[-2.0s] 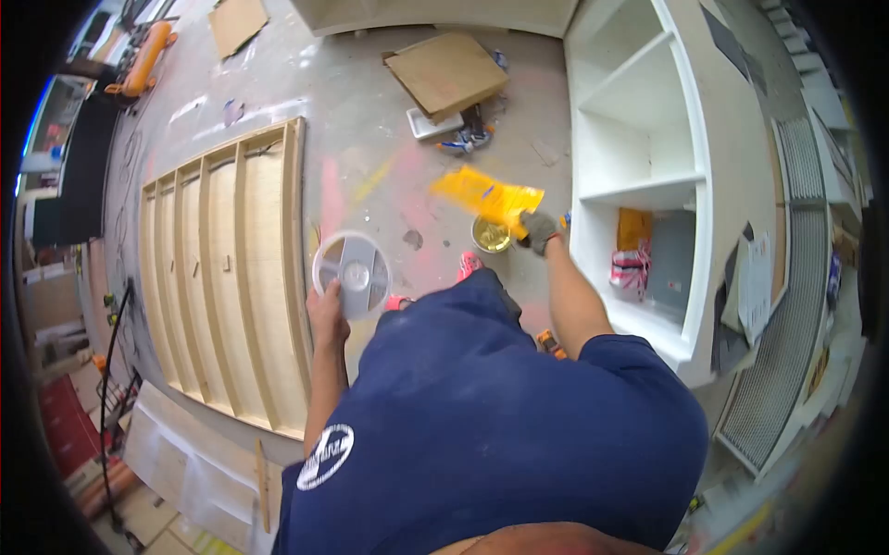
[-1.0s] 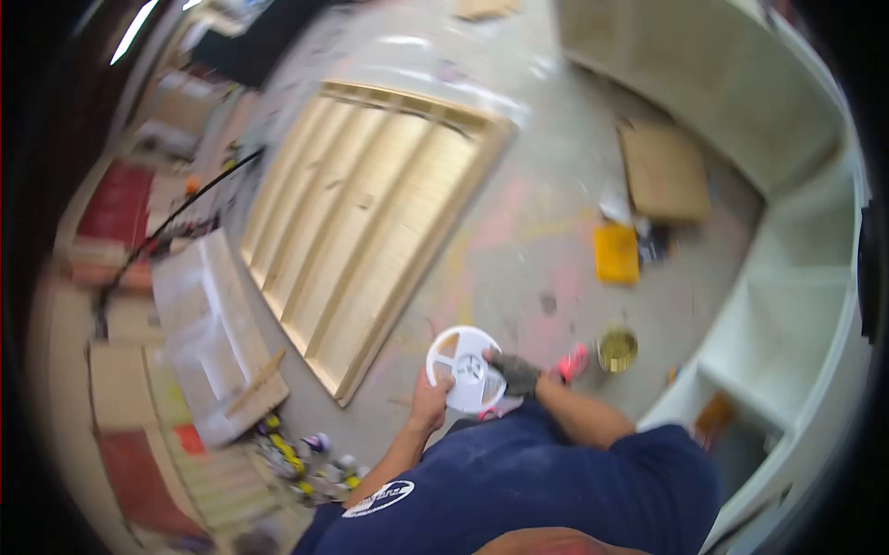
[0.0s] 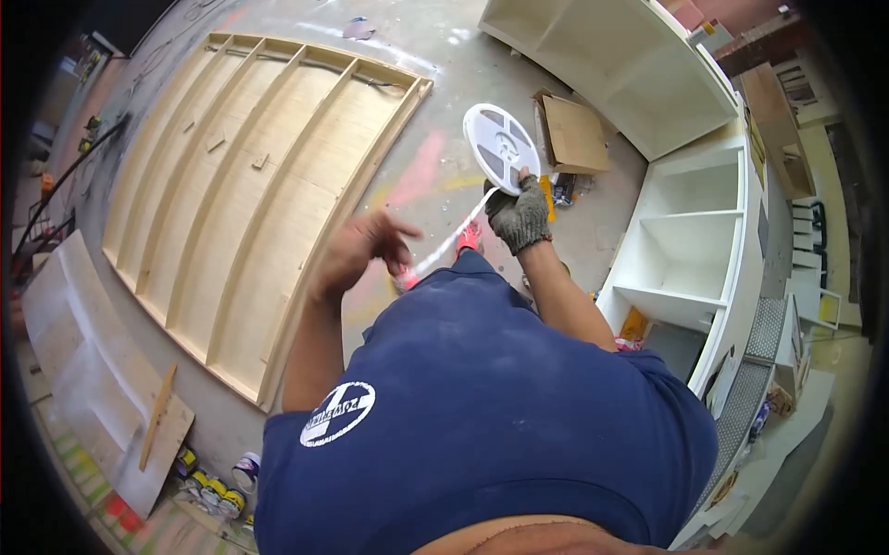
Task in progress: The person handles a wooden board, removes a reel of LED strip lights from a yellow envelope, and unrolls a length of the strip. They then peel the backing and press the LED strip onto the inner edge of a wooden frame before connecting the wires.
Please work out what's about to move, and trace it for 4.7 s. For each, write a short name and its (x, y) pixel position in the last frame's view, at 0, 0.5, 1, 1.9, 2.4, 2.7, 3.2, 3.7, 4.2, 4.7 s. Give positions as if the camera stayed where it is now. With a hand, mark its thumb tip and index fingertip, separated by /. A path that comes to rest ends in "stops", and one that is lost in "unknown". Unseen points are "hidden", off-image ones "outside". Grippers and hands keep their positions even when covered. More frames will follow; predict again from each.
white plastic reel: (503, 148) (293, 203) (230, 260) (366, 209) (383, 222) (415, 220) (494, 164) (520, 154) (520, 158) (512, 155)
LED strip with lead wires: (447, 243) (377, 232) (302, 223) (299, 257) (299, 270) (358, 246) (376, 229) (379, 212) (343, 233) (348, 217)
left hand: (389, 216)/(415, 232) (297, 239)/(290, 225) (226, 289)/(210, 277) (355, 208)/(340, 196) (363, 211)/(375, 218) (323, 256)/(330, 261) (303, 288)/(304, 288) (277, 285)/(273, 284) (252, 294)/(249, 292) (249, 297)/(248, 296)
right hand: (527, 168)/(514, 160) (320, 192)/(331, 208) (305, 251)/(314, 253) (405, 217)/(379, 172) (415, 221)/(397, 213) (440, 214)/(428, 204) (515, 161)/(513, 146) (539, 154)/(538, 141) (531, 153)/(530, 143) (529, 152)/(527, 137)

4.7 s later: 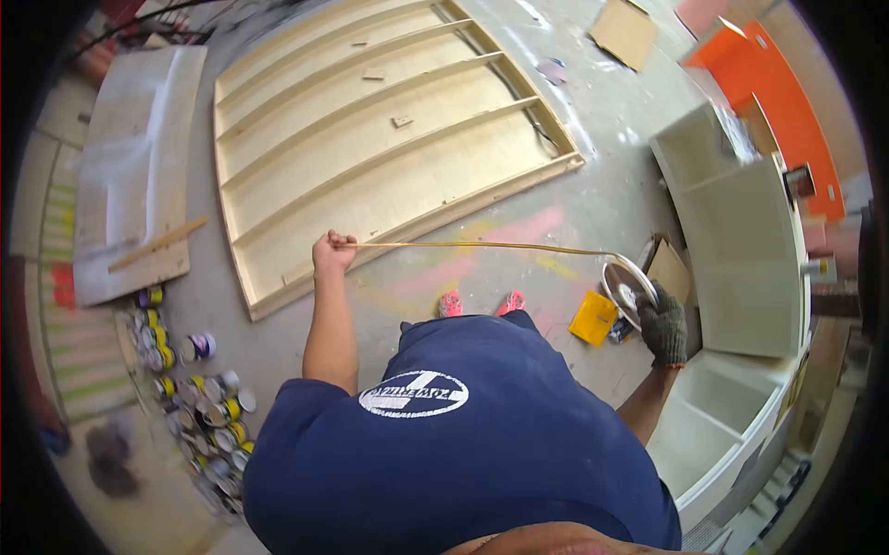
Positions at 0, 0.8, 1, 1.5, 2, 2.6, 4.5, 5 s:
white plastic reel: (629, 291) (612, 309) (610, 309) (607, 308) (597, 313) (543, 298) (451, 163) (480, 160)
LED strip with lead wires: (472, 244) (503, 244) (502, 248) (504, 248) (498, 254) (502, 274) (531, 78) (563, 106)
left hand: (329, 233)/(330, 233) (345, 217)/(349, 213) (345, 217)/(349, 213) (341, 220)/(348, 215) (346, 211)/(356, 210) (505, 254)/(512, 265) (541, 86)/(539, 86) (564, 99)/(566, 97)
right hand: (643, 299)/(649, 285) (644, 309)/(644, 301) (642, 310)/(643, 301) (642, 311)/(644, 302) (635, 320)/(640, 305) (582, 300)/(591, 285) (545, 179)/(537, 179) (556, 116)/(554, 111)

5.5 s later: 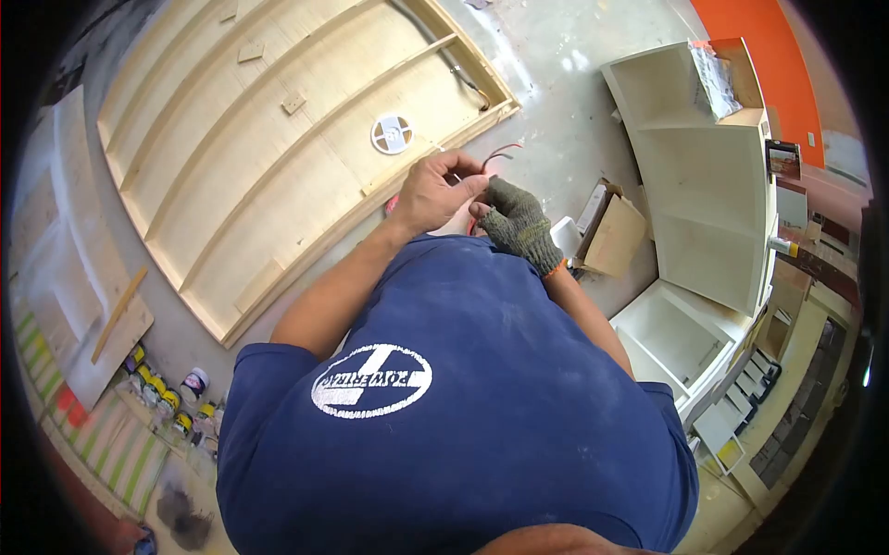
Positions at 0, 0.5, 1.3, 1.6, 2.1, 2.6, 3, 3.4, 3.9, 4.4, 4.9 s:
LED strip with lead wires: (481, 172) (543, 170) (559, 180) (559, 189) (551, 191) (558, 194) (560, 205) stops
left hand: (488, 183)/(486, 180) (540, 175)/(542, 151) (555, 181)/(554, 175) (558, 189)/(556, 184) (553, 199)/(555, 194) (554, 201)/(553, 199) (554, 209)/(553, 208) stops
right hand: (475, 210)/(478, 192) (563, 165)/(540, 170) (568, 175)/(558, 184) (564, 179)/(555, 196) (536, 216)/(545, 201) (548, 210)/(550, 210) (550, 209)/(543, 217) (560, 205)/(554, 213) (560, 204)/(548, 208) (567, 206)/(557, 210) (568, 207)/(557, 210)

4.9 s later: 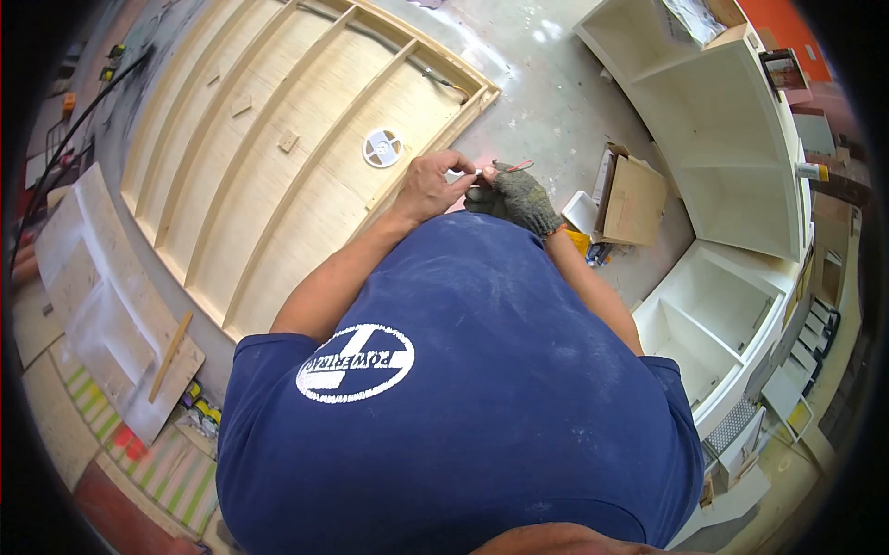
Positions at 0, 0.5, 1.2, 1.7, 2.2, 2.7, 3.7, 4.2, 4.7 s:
left hand: (473, 177)/(468, 172) (474, 180)/(470, 174) (470, 183)/(469, 178) (469, 181)/(472, 174) (465, 180)/(464, 179) (468, 179)/(467, 180) (473, 181)/(476, 187) (473, 180)/(475, 187) (476, 174)/(480, 174)
right hand: (487, 169)/(480, 175) (479, 178)/(480, 194) (488, 193)/(496, 179) (481, 192)/(482, 190) (477, 190)/(477, 182) (479, 189)/(475, 182) (484, 193)/(481, 189) (483, 192)/(480, 188) (485, 189)/(483, 182)

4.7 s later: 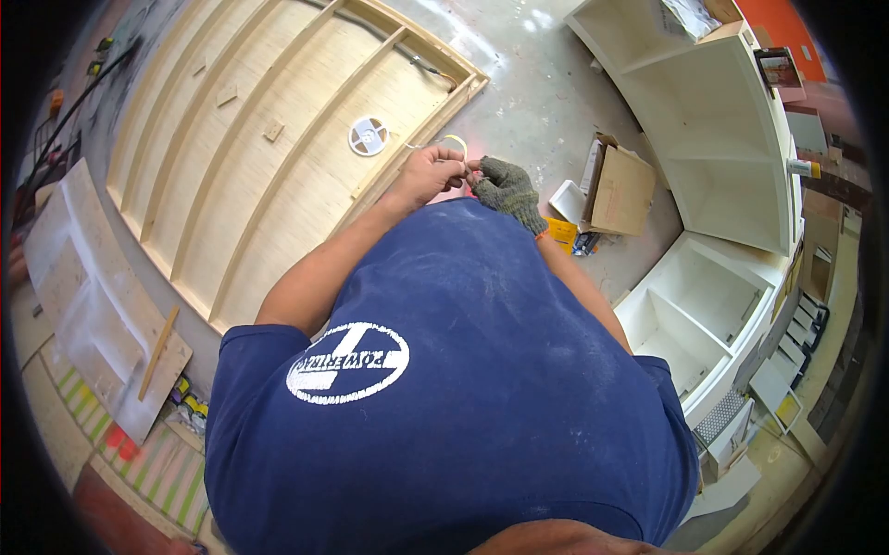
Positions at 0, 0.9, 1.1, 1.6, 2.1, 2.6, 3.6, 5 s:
LED strip with lead wires: (464, 153) (452, 149) (461, 164) (463, 157) (467, 168) (447, 158) stops
left hand: (462, 161)/(466, 160) (465, 159)/(463, 169) (462, 158)/(462, 169) (465, 173)/(466, 175) (464, 168)/(466, 152) (443, 138)/(446, 142) (441, 153)/(443, 158) (448, 152)/(448, 158)
right hand: (471, 175)/(469, 168) (464, 183)/(466, 183) (471, 174)/(469, 173) (468, 179)/(467, 169) (474, 172)/(471, 174) (460, 160)/(462, 151) (449, 162)/(448, 152) (454, 166)/(452, 157)

